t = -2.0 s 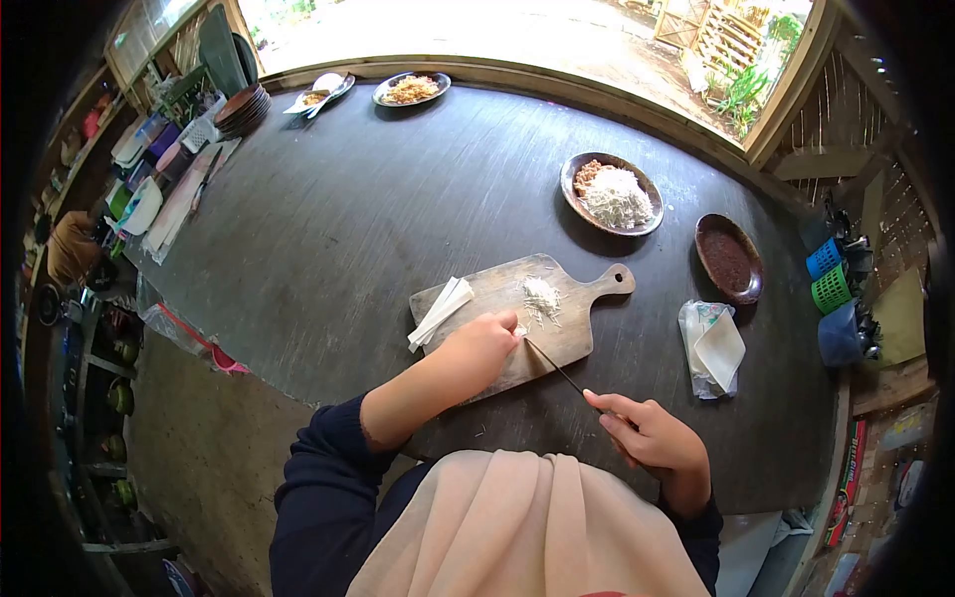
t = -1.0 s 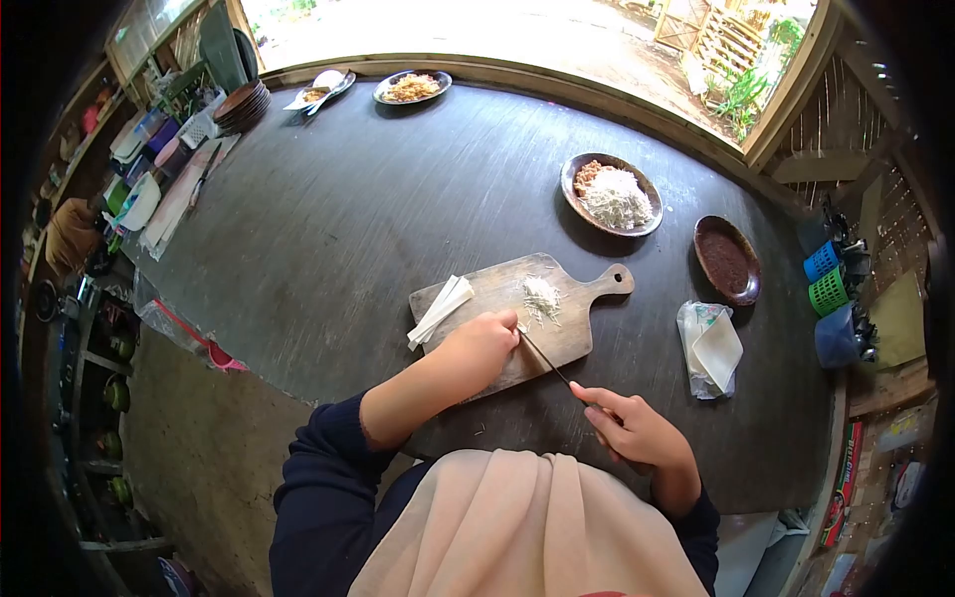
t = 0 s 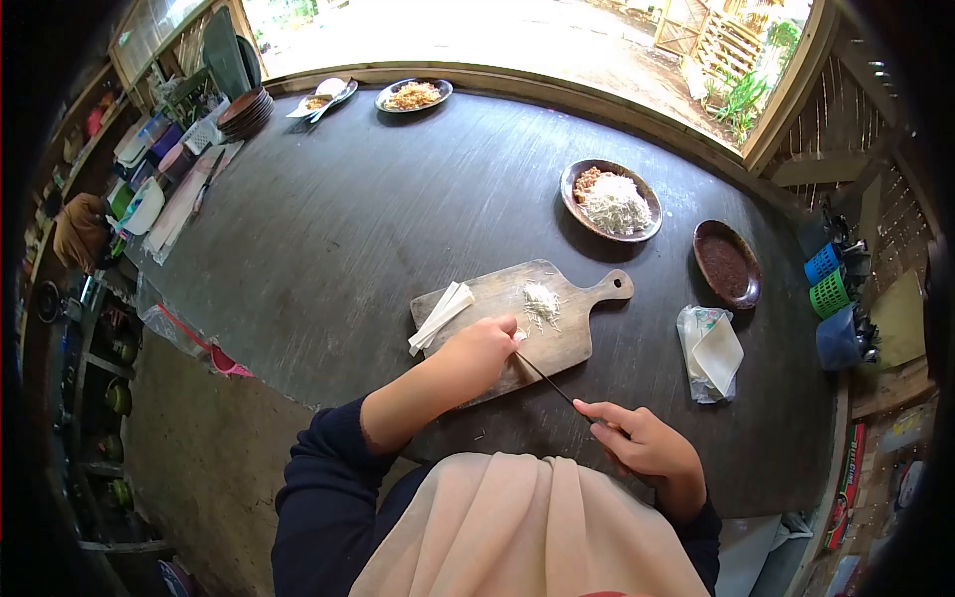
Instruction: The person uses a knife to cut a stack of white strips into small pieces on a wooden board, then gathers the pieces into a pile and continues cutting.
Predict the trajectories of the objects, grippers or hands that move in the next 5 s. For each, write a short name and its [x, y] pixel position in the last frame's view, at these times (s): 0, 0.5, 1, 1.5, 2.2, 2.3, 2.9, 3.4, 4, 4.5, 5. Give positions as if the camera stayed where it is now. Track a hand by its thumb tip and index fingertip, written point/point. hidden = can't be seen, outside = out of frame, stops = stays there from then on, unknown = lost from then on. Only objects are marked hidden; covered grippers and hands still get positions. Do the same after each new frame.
right hand: [595, 429]/[575, 404] [601, 431]/[579, 407] [617, 425]/[593, 397] [599, 420]/[580, 392] [579, 427]/[566, 400] [579, 426]/[565, 398] [584, 422]/[570, 393] [588, 424]/[570, 395] [593, 428]/[577, 399] [590, 423]/[573, 393] [585, 422]/[569, 396]

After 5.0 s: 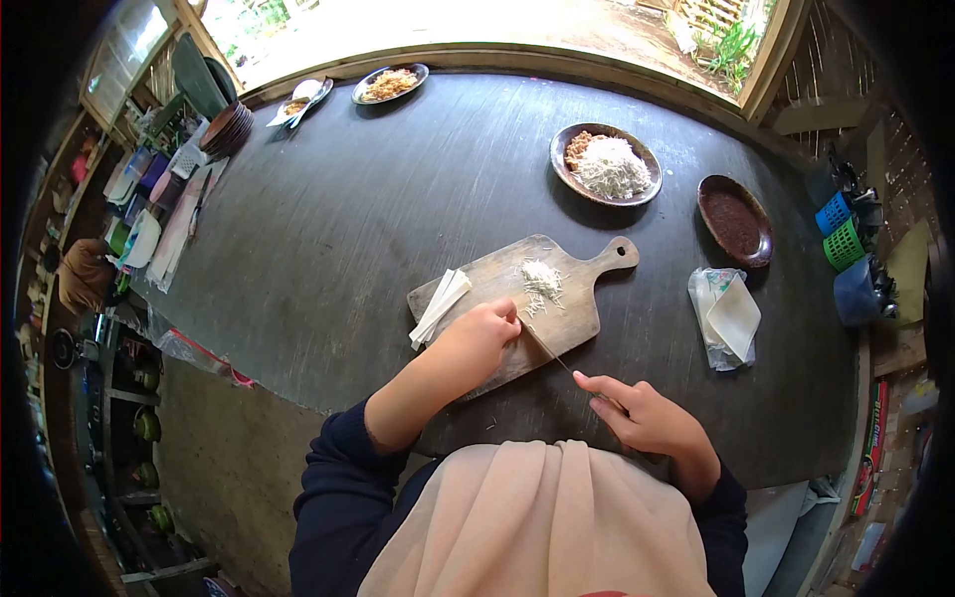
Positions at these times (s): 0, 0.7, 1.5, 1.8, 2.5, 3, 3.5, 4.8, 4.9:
dark-bladed kitchen knife: [575, 375] [596, 375] [598, 368] [599, 365] [591, 377] [592, 372] [575, 374] stops
left hand: [509, 337]/[516, 333] [516, 331]/[518, 326] [530, 330]/[525, 326] [527, 326]/[526, 322] [523, 323]/[529, 316] [523, 321]/[528, 314] [525, 325]/[529, 319] stops
right hand: [596, 405]/[577, 377] [626, 411]/[603, 385] unknown

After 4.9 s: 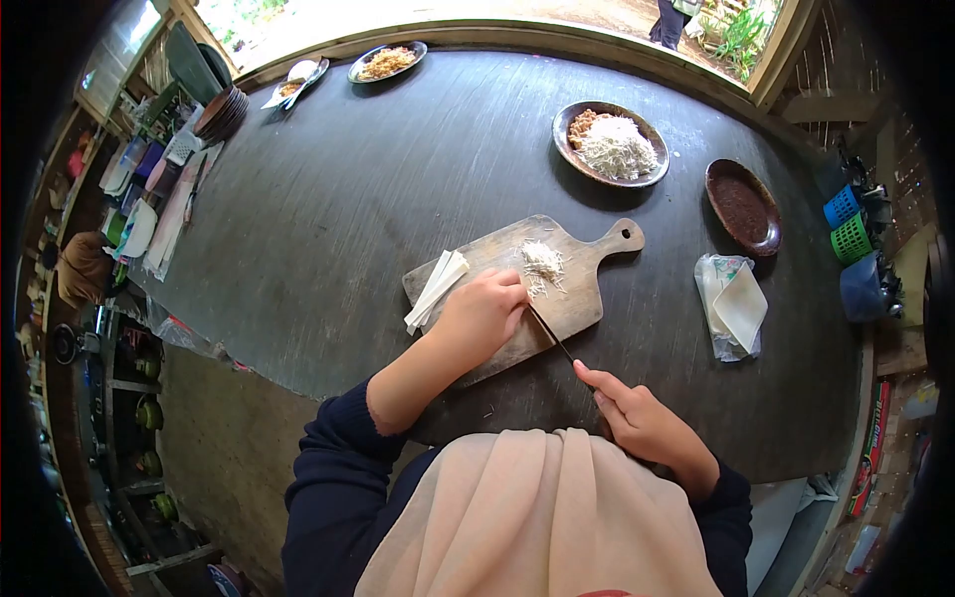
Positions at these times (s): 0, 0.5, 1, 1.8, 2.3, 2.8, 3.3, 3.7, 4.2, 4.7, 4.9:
dark-bladed kitchen knife: [573, 363] [578, 364] [585, 365] [596, 359] [586, 363] [580, 363] stops
left hand: [524, 311]/[524, 305] [524, 310]/[525, 306] [528, 319]/[523, 313] [524, 324]/[520, 320] [512, 316]/[513, 311] stops
right hand: [598, 399]/[578, 364] [604, 399]/[582, 366] [607, 383]/[582, 355] [620, 386]/[596, 356] [614, 388]/[589, 358] [606, 386]/[583, 359] [605, 385]/[584, 355] [599, 395]/[579, 363] [594, 392]/[575, 362] [602, 395]/[581, 366] [603, 396]/[581, 367]

